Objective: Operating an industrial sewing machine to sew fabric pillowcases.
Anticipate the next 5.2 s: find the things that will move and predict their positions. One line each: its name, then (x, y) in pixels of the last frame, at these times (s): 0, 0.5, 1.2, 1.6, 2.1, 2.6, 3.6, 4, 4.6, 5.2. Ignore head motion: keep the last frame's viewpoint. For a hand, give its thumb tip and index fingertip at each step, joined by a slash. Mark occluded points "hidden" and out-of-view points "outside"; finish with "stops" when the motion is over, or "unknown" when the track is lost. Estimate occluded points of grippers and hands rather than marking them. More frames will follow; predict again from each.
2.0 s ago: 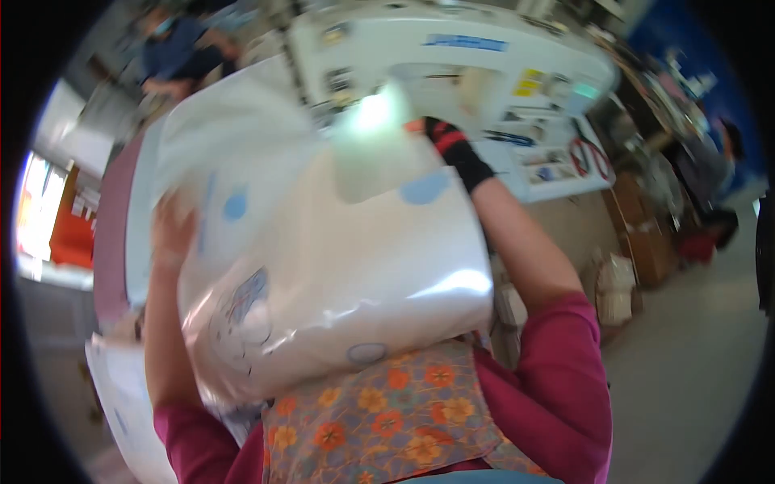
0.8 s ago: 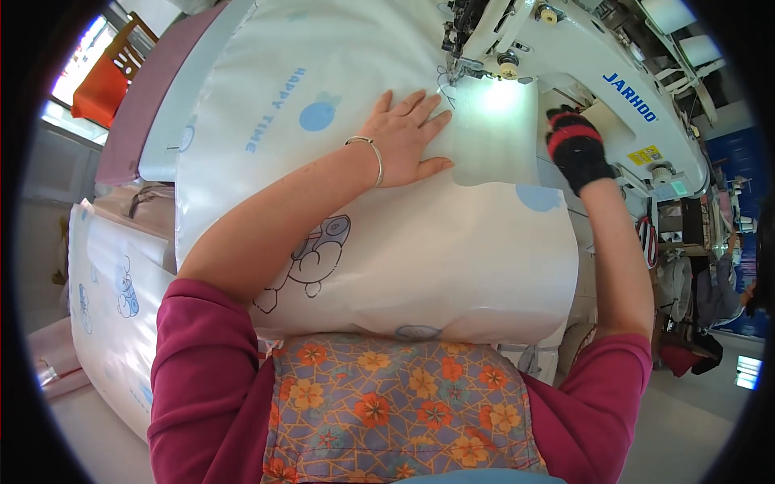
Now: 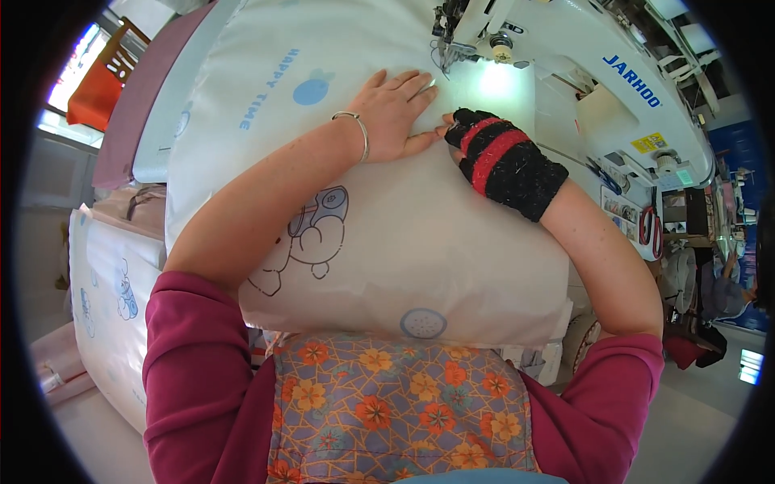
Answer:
white printed pillowcase: (357, 163) (355, 121) (338, 112) (346, 102) (350, 85) (353, 62) (352, 50) (354, 33) (376, 44) (379, 40)
left hand: (429, 132)/(432, 85) (343, 145)/(336, 97) (361, 106)/(350, 72) (432, 158)/(423, 99) (421, 153)/(417, 101) (446, 183)/(448, 133) (369, 208)/(393, 183) (301, 116)/(327, 100) (309, 68)/(335, 56) (309, 60)/(337, 48)
right hand: (461, 150)/(444, 134) (466, 147)/(443, 127) (528, 118)/(532, 108) (531, 112)/(519, 77) (482, 140)/(459, 117) (479, 122)/(463, 106) (494, 131)/(469, 114) (463, 148)/(444, 112) (447, 117)/(444, 89) (455, 109)/(460, 83)

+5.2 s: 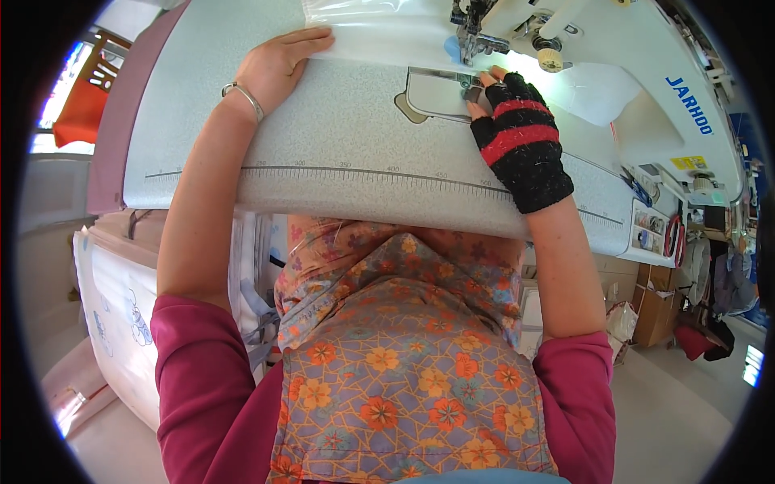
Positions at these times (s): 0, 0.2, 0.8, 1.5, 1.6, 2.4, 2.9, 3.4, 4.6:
white printed pillowcase: (381, 24) (373, 21) (318, 56) (300, 55) (298, 43) (297, 5) outside hidden hidden
white printed pillowcase: (119, 327) (119, 327) (119, 327) (119, 327) (119, 327) (119, 327) (119, 327) (119, 327) (135, 371)
left hand: (300, 54)/(331, 37) (299, 61)/(327, 44) (436, 217)/(436, 204) (446, 169)/(453, 123) (440, 167)/(456, 133) (426, 73)/(449, 50) (376, 28)/(363, 14) (201, 300)/(161, 286) (158, 300)/(156, 298)
right hand: (477, 107)/(483, 76) (475, 104)/(483, 72) (497, 103)/(485, 81) (488, 150)/(465, 120) (489, 151)/(467, 120) (488, 110)/(481, 96) (497, 113)/(481, 96) (506, 93)/(494, 85) (510, 93)/(496, 83)

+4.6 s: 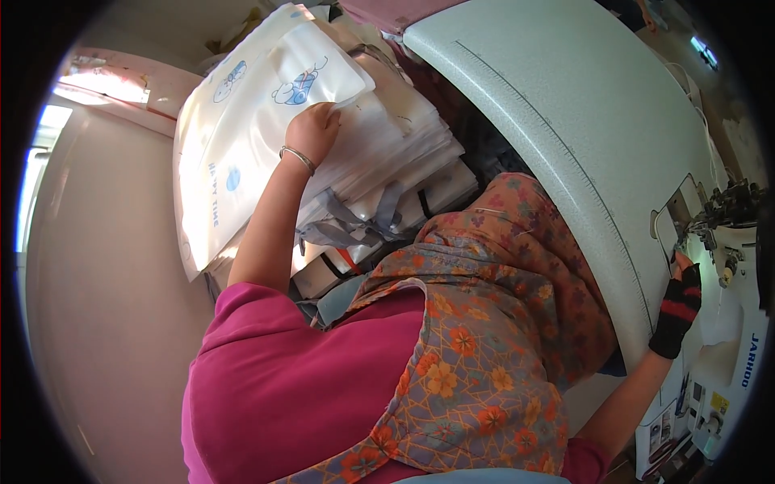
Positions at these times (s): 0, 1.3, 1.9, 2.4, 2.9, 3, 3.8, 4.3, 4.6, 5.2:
white printed pillowcase: (248, 127) (278, 83) (492, 87) (542, 118) (549, 122) (550, 123) (544, 120) (529, 123) (543, 160) (542, 181)
left hand: (339, 112)/(334, 110) outside (668, 151)/(662, 138) (673, 147)/(671, 141) (681, 145)/(685, 136) (683, 147)/(682, 138) (661, 165)/(666, 153) (659, 166)/(669, 152) (649, 228)/(668, 215) (656, 238)/(674, 226)
right hand: (679, 268)/(678, 254) (653, 255)/(653, 243) (542, 240)/(546, 214) (525, 271)/(534, 248) (649, 212)/(670, 201) (637, 209)/(654, 196) (633, 225)/(654, 202) (620, 203)/(609, 199) (549, 294)/(555, 265) (534, 304)/(546, 276)

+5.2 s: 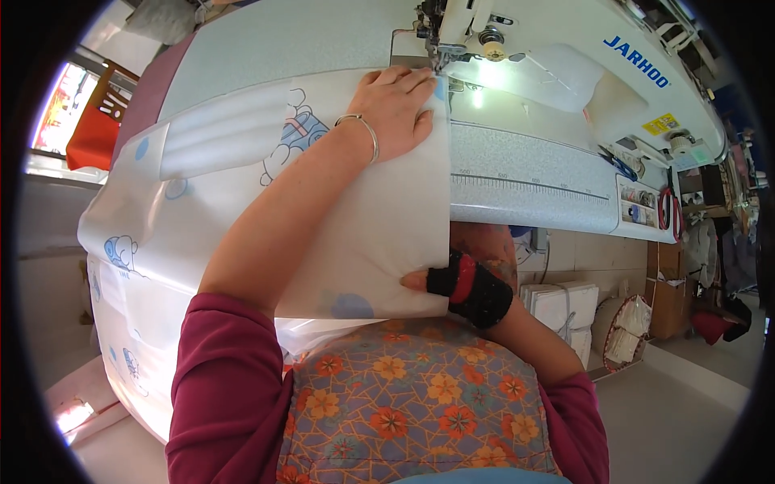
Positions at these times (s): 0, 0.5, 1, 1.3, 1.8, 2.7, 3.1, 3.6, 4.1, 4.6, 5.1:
white printed pillowcase: (279, 218) (262, 211) (263, 212) (287, 206) (276, 212) (273, 218) (269, 195) (266, 147) (270, 120) (277, 129) (277, 114)
left hand: (423, 111)/(430, 81) (381, 102)/(390, 74) (143, 198)/(142, 196) (127, 207)/(124, 208) (129, 172)/(110, 163) (427, 143)/(426, 120) (426, 136)/(423, 105) (435, 153)/(431, 115) (404, 197)/(414, 153) (359, 235)/(383, 202) (207, 224)/(214, 189)
right hand: (395, 280)/(383, 248) (410, 254)/(407, 208) (402, 267)/(405, 206) (402, 263)/(394, 222) (385, 311)/(382, 281) (399, 275)/(394, 258) (396, 270)/(388, 248) (399, 250)/(394, 232) (411, 234)/(416, 205) (468, 204)/(459, 179) (459, 202)/(431, 174)

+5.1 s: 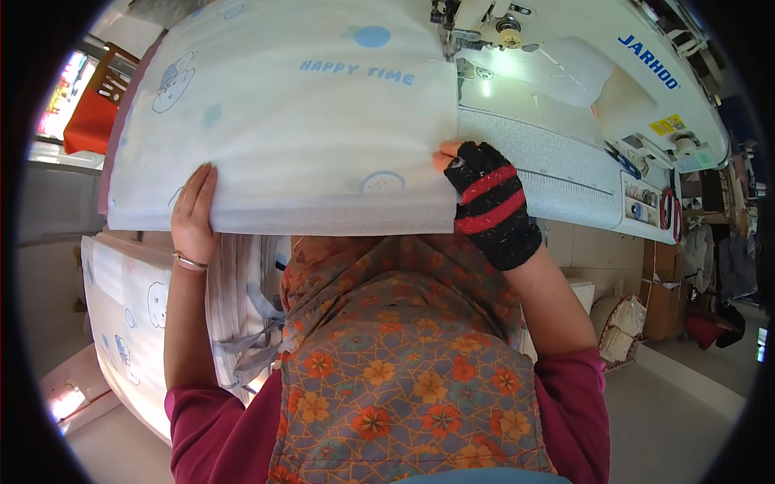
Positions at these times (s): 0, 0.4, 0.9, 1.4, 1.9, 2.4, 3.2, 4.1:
white printed pillowcase: (285, 91) (292, 60) (270, 63) (252, 102) (270, 140) (283, 166) (294, 178) (297, 149)
left hand: (204, 204)/(214, 167) (194, 156)/(219, 123) (217, 166)/(226, 144) (248, 232)/(257, 205) (338, 289)/(346, 264) (370, 294)/(381, 270) (438, 86)/(441, 62) (444, 120)/(446, 81)
right hand: (467, 190)/(441, 160) (440, 160)/(439, 112) (440, 118)/(446, 81) (435, 119)/(439, 82) (436, 131)/(436, 96) (436, 228)/(441, 213) (405, 236)/(408, 213) (410, 248)/(402, 230)

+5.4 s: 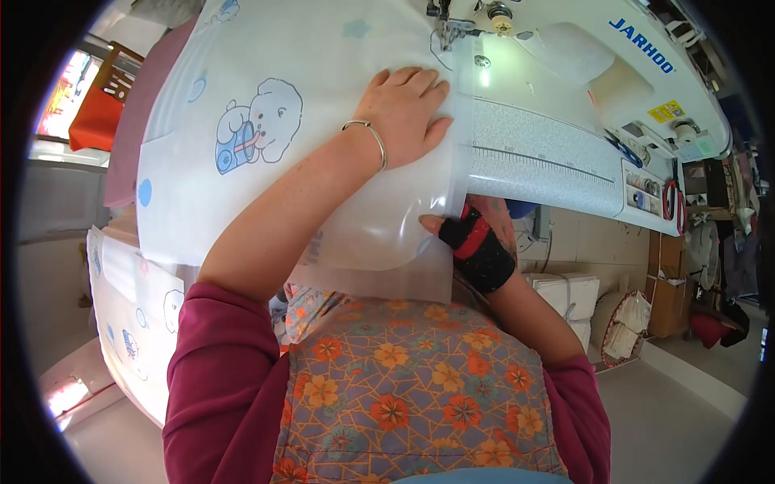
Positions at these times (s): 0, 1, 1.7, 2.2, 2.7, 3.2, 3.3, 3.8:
white printed pillowcase: (297, 115) (307, 106) (299, 59) (296, 48) (271, 89) (260, 154) (267, 159) (269, 169)
left hand: (443, 118)/(442, 84) (331, 224)/(352, 178) (197, 151)/(219, 119) (209, 152)/(229, 125) (248, 220)/(264, 193) (357, 279)/(377, 261) (374, 271)/(391, 256) (398, 270)/(397, 265)
right hand: (421, 219)/(428, 194) (462, 175)/(442, 161) (429, 165)/(437, 112) (434, 119)/(443, 72) (431, 120)/(438, 77) (441, 108)/(447, 77) (446, 102)/(452, 72) (401, 241)/(401, 227)

